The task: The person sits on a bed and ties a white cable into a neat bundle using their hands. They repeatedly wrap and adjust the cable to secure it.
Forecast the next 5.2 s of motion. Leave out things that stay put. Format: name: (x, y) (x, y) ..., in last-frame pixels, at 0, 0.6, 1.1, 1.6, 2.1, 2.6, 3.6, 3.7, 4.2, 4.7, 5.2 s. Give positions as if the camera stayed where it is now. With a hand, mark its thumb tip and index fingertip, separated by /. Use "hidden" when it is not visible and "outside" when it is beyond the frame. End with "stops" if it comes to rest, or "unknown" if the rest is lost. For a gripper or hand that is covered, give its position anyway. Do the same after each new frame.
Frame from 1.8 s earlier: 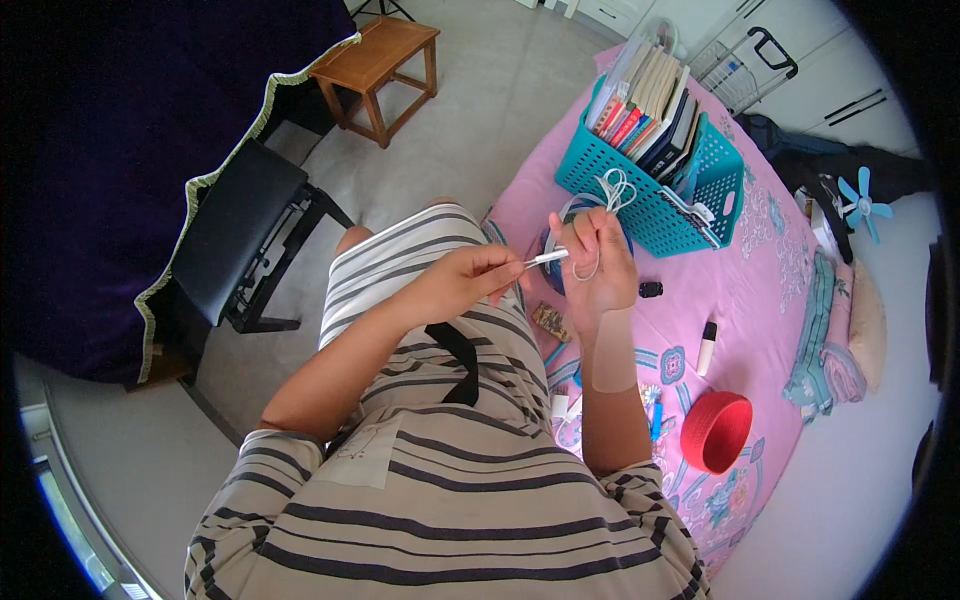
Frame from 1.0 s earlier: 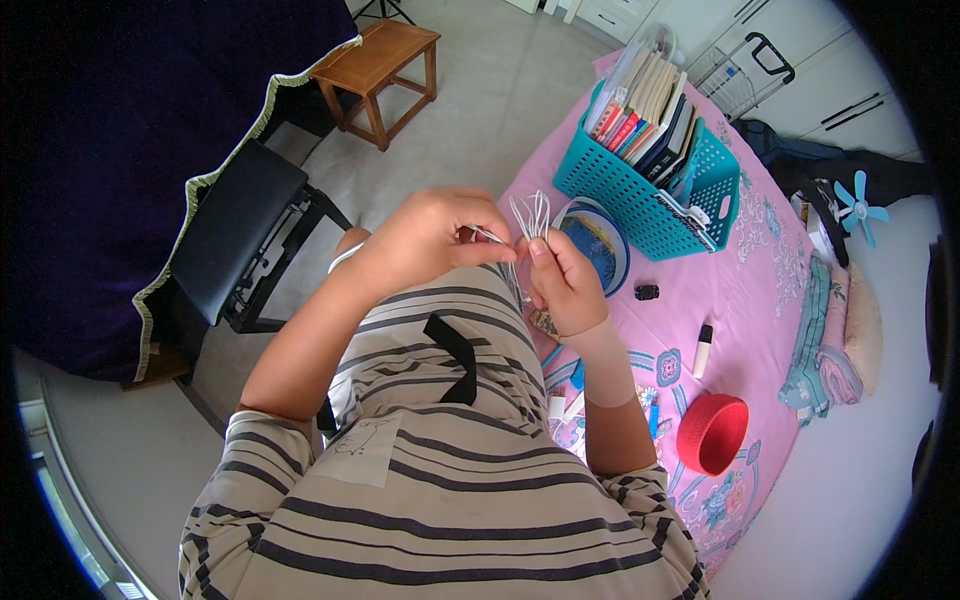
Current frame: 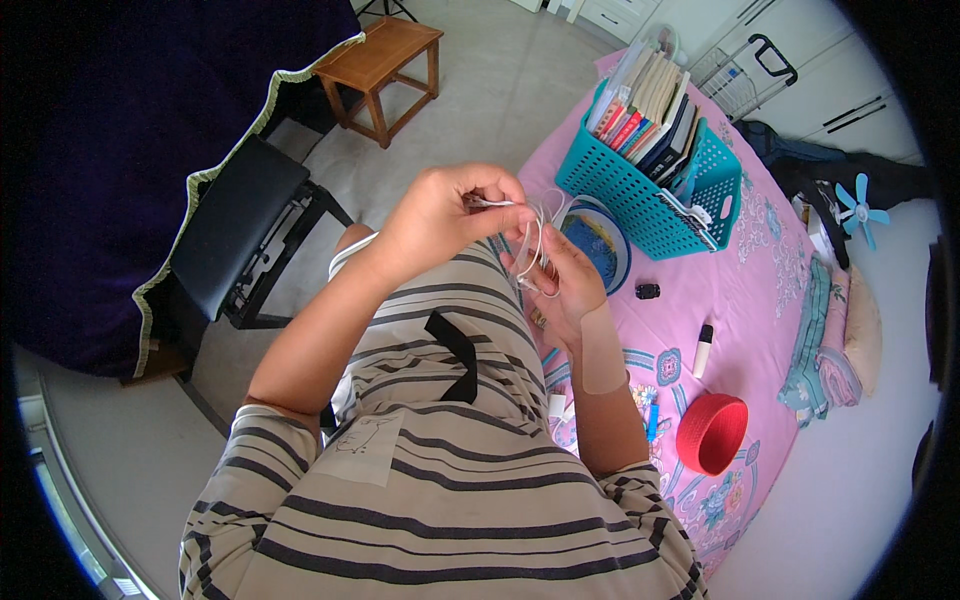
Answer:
white earphone cable: (534, 243) (524, 244) (539, 225) (534, 229) (494, 226) (481, 228) (502, 246) (502, 248) (503, 251) (484, 230) (528, 294)
left hand: (524, 217)/(519, 212) (512, 193)/(503, 190) (501, 190)/(493, 197) (507, 208)/(533, 234) (504, 219)/(533, 235) (470, 192)/(486, 213) (511, 214)/(538, 242) (510, 214)/(537, 244) (513, 209)/(532, 242) (471, 193)/(482, 219) (531, 292)/(491, 324)
right hand: (550, 227)/(515, 224) (536, 234)/(494, 247) (545, 229)/(528, 255) (523, 235)/(521, 238) (498, 254)/(504, 232) (550, 250)/(541, 237) (502, 257)/(487, 245) (509, 256)/(491, 251) (523, 250)/(495, 247) (528, 258)/(541, 240) (536, 304)/(483, 298)

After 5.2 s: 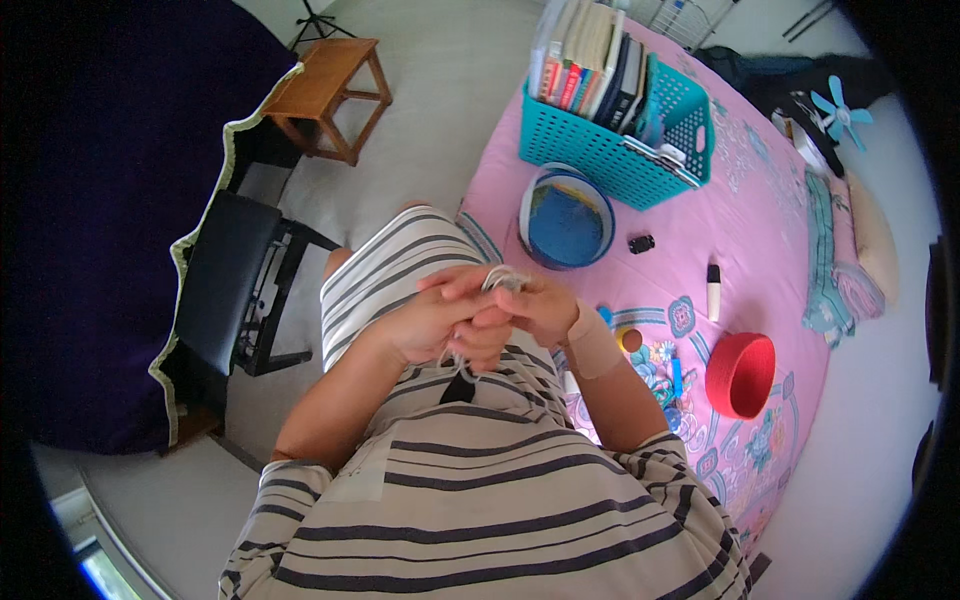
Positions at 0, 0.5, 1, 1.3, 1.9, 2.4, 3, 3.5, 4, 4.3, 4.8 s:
white earphone cable: (495, 285) (526, 263) (538, 265) (555, 264) (537, 266) (531, 291) (551, 273) (524, 288) (544, 252) (564, 249) (563, 250)
left hand: (499, 282)/(467, 323) (505, 283)/(492, 323) (515, 290)/(514, 310) (516, 280)/(525, 310) (520, 275)/(523, 304) (530, 277)/(532, 310) (532, 278)/(548, 263) (517, 251)/(522, 276) (491, 226)/(509, 222) (509, 279)/(501, 250) (519, 291)/(525, 266)
right hand: (502, 295)/(451, 300) (514, 259)/(497, 304) (540, 255)/(506, 287) (559, 252)/(526, 287) (539, 274)/(501, 247) (543, 260)/(502, 278) (546, 282)/(544, 310) (530, 282)/(514, 311) (548, 250)/(531, 275) (572, 237)/(559, 254) (574, 238)/(554, 253)

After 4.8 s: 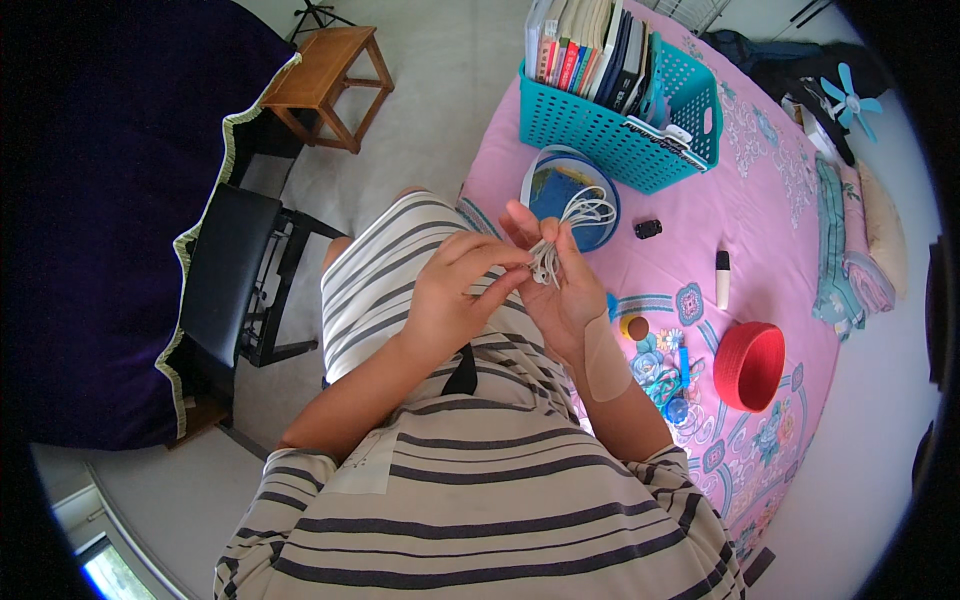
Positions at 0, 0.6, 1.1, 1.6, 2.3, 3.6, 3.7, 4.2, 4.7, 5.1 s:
white earphone cable: (561, 234) (545, 228) (502, 257) (496, 236) (478, 214) (475, 202) (474, 201) (485, 205) (488, 207) (490, 216)
left hand: (515, 278)/(520, 252) (523, 258)/(509, 240) (504, 259)/(520, 264) (485, 223)/(500, 224) (449, 192)/(474, 197) (452, 187)/(474, 185) (451, 189)/(471, 190) (476, 205)/(484, 194) (479, 208)/(486, 194) (478, 211)/(488, 205)
right hand: (572, 222)/(551, 238) (548, 223)/(525, 242) (516, 265)/(501, 301) (563, 220)/(515, 236) (552, 239)/(563, 216) (524, 256)/(537, 243) (518, 257)/(528, 244) (535, 233)/(547, 225) (523, 234)/(528, 224) (507, 249)/(515, 240)

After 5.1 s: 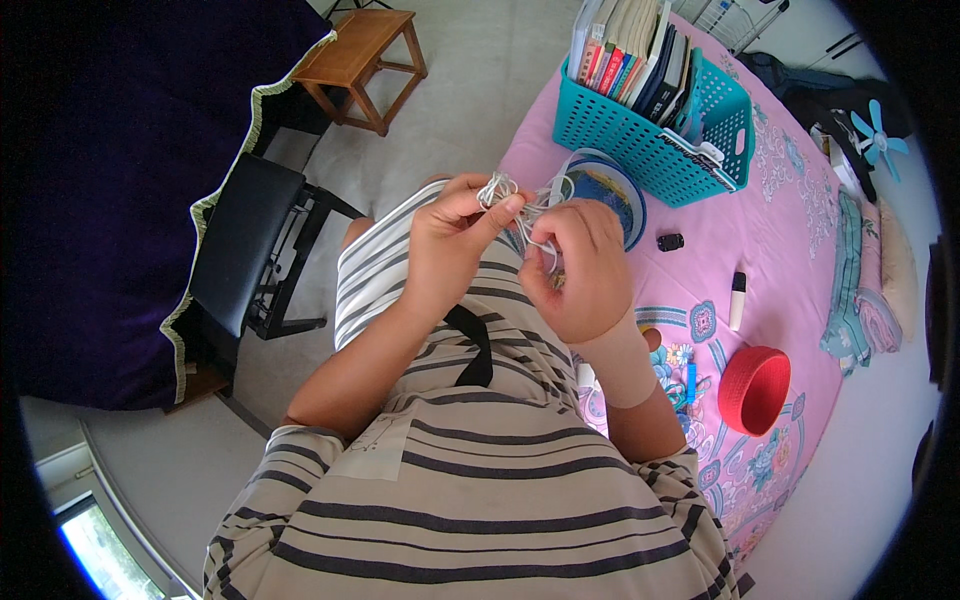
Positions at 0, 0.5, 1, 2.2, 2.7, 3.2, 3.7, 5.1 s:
white earphone cable: (525, 211) (521, 205) (524, 234) (525, 234) (519, 221) (525, 237) (530, 235) (500, 222)
left hand: (513, 205)/(523, 200) (511, 204)/(520, 197) (523, 223)/(535, 217) (522, 221)/(533, 216) (514, 215)/(527, 215) (521, 227)/(534, 225) (522, 252)/(538, 214) (508, 237)/(513, 234)
right hand: (538, 247)/(548, 238) (527, 260)/(537, 251) (568, 251)/(564, 238) (522, 263)/(547, 210) (523, 243)/(538, 217) (541, 238)/(524, 269) (556, 234)/(552, 276) (586, 219)/(565, 213)

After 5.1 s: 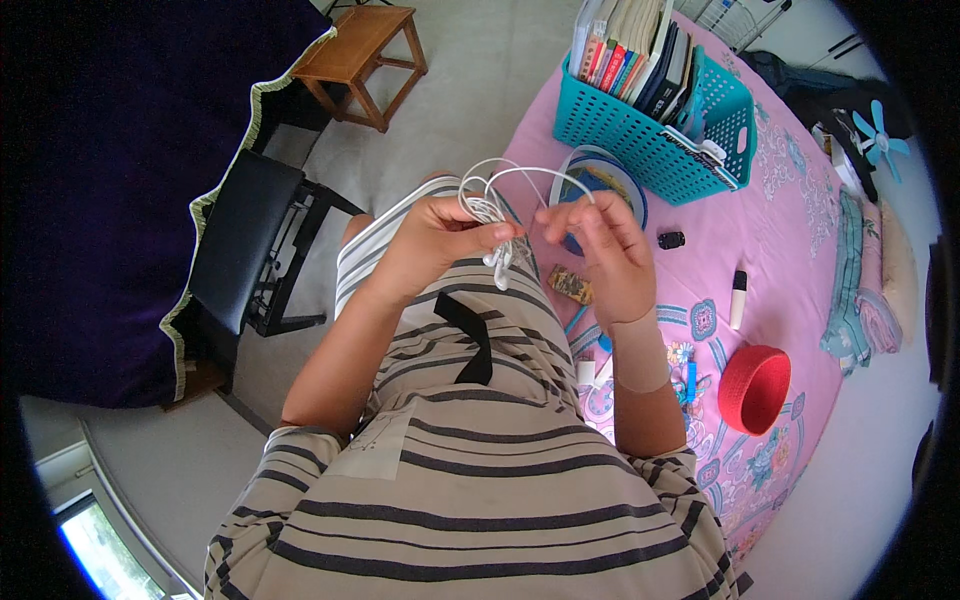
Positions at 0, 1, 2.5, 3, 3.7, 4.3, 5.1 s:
white earphone cable: (499, 219) (477, 187) (505, 229) (548, 208) (546, 235) (473, 219) (429, 236)
left hand: (508, 234)/(512, 231) (484, 198)/(482, 192) (512, 252)/(517, 242) (532, 237)/(525, 216) (524, 242)/(532, 232) (473, 217)/(483, 213) (401, 211)/(427, 196)
right hand: (586, 216)/(565, 210) (610, 224)/(588, 200) (494, 249)/(485, 217) (544, 183)/(514, 194) (591, 167)/(572, 203) (522, 230)/(517, 201) (551, 242)/(529, 250)

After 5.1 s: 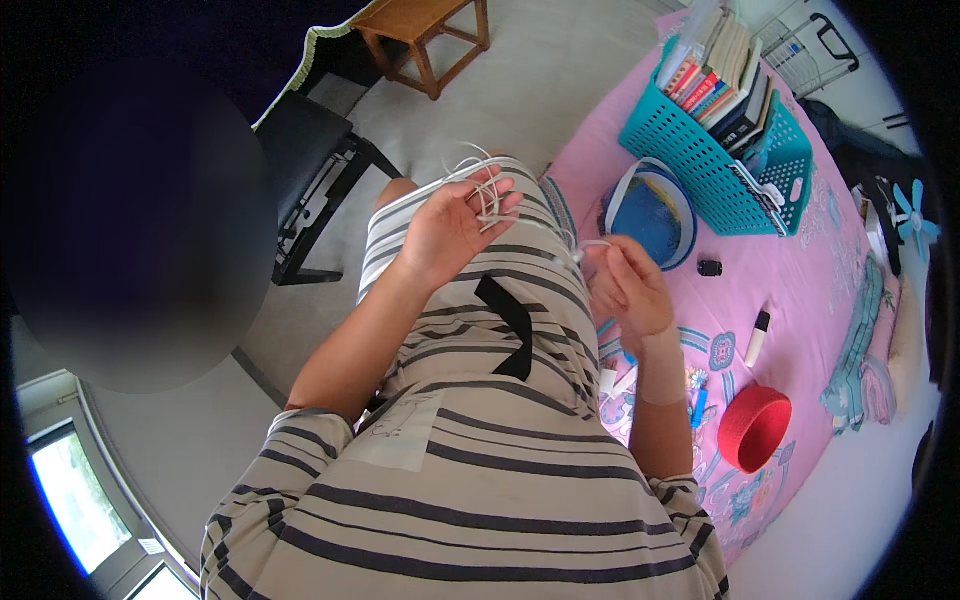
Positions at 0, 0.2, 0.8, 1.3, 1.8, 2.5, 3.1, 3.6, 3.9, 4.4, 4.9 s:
white earphone cable: (495, 214) (485, 217) (429, 223) (395, 215) (335, 78) (396, 130) (595, 242) (572, 189) (521, 147) (592, 187) (603, 176)
left hand: (469, 182)/(498, 173) (447, 174)/(473, 172) (390, 176)/(428, 173) (385, 146)/(399, 178) (189, 7)/(219, 10) (277, 110)/(295, 86) (428, 165)/(452, 138) (489, 116)/(491, 182) (396, 71)/(418, 118) (512, 169)/(526, 132) (579, 182)/(595, 194)
right hand: (617, 249)/(593, 252) (685, 278)/(667, 276) (733, 317)/(729, 287) (651, 337)/(661, 314) (573, 276)/(547, 290) (741, 265)/(715, 263) (665, 255)/(631, 255) (641, 241)/(597, 260) (642, 242)/(596, 262) (652, 206)/(619, 230) (639, 194)/(598, 201)

